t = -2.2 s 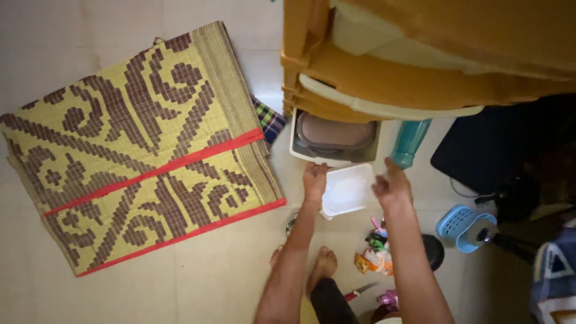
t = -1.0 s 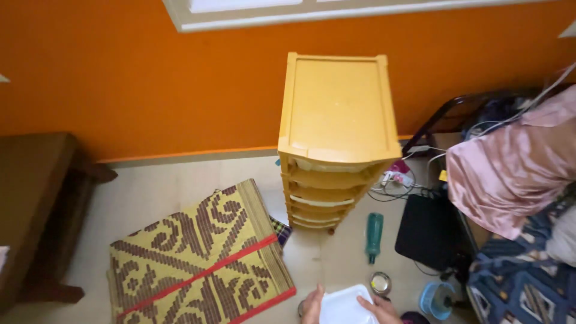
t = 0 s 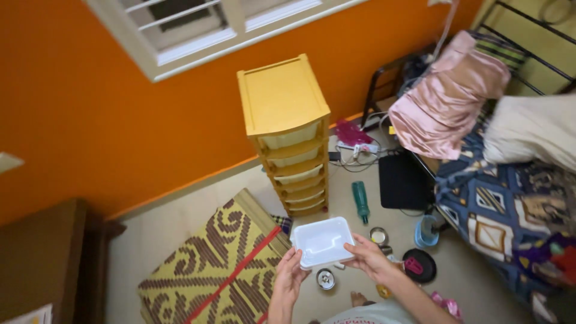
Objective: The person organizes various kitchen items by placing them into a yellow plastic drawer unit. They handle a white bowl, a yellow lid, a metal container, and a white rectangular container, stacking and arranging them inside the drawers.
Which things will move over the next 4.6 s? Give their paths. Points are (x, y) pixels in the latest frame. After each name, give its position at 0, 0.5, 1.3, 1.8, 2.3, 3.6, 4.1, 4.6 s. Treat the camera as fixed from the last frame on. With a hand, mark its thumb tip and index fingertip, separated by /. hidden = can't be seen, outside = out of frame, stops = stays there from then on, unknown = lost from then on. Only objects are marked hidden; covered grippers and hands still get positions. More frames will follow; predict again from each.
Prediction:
white rectangular plastic container: (323, 242) (345, 245) outside outside outside (348, 227) (348, 212) (340, 206)
left hand: (299, 251)/(301, 245) (318, 250)/(323, 244) outside outside outside (327, 243)/(330, 239) (319, 222)/(323, 220) (312, 205)/(309, 201)
right hand: (346, 244)/(343, 234) (369, 262)/(369, 249) outside outside outside (371, 229)/(369, 228) (364, 216)/(367, 214) (355, 209)/(355, 208)

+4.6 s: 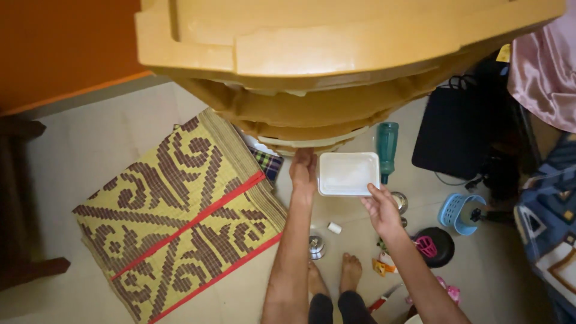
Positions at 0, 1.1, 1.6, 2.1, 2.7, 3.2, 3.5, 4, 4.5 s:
white rectangular plastic container: (349, 174) (339, 190) (311, 167) (307, 143) (300, 148) hidden hidden hidden hidden
cream plastic drawer with a clear food box: (304, 150) (318, 179) (313, 177) (314, 172) (316, 171) (316, 174) (316, 174) (314, 175) (309, 173)
clear lidded box of pale food: hidden (296, 185) (296, 185) (296, 185) (302, 175) (298, 158) (296, 160) (301, 184) (290, 189)
left hand: (305, 156)/(302, 147) (314, 225)/(311, 218) (310, 223)/(308, 217) (312, 219)/(311, 213) (317, 218)/(315, 214) (318, 219)/(316, 215) (319, 221)/(317, 217) (317, 221)/(316, 215) (312, 216)/(310, 209)
right hand: (371, 186)/(371, 182) (361, 200)/(362, 199) (327, 174)/(330, 174) (319, 147)/(330, 149) (328, 164)/(329, 152) (311, 152)/(311, 129) (299, 171)/(288, 139) (300, 190)/(295, 166) (330, 188)/(344, 173)

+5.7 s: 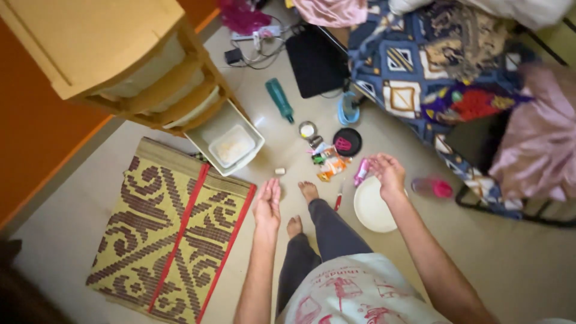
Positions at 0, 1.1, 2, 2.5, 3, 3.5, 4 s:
round translucent grey lid: (350, 104) (350, 104) (350, 104) (350, 104) (350, 104) (354, 102) (337, 136)
left hand: (267, 188)/(267, 181) (313, 201)/(311, 191) (315, 173)/(314, 167) (322, 154)/(322, 151) (326, 147)/(325, 145) (321, 148)/(321, 145) (320, 160)/(320, 158)
right hand: (380, 157)/(380, 155) (415, 223)/(413, 219) (371, 178)/(369, 176) (350, 154)/(349, 153) (354, 133)/(356, 133) (344, 123)/(346, 112) (336, 151)/(336, 148)

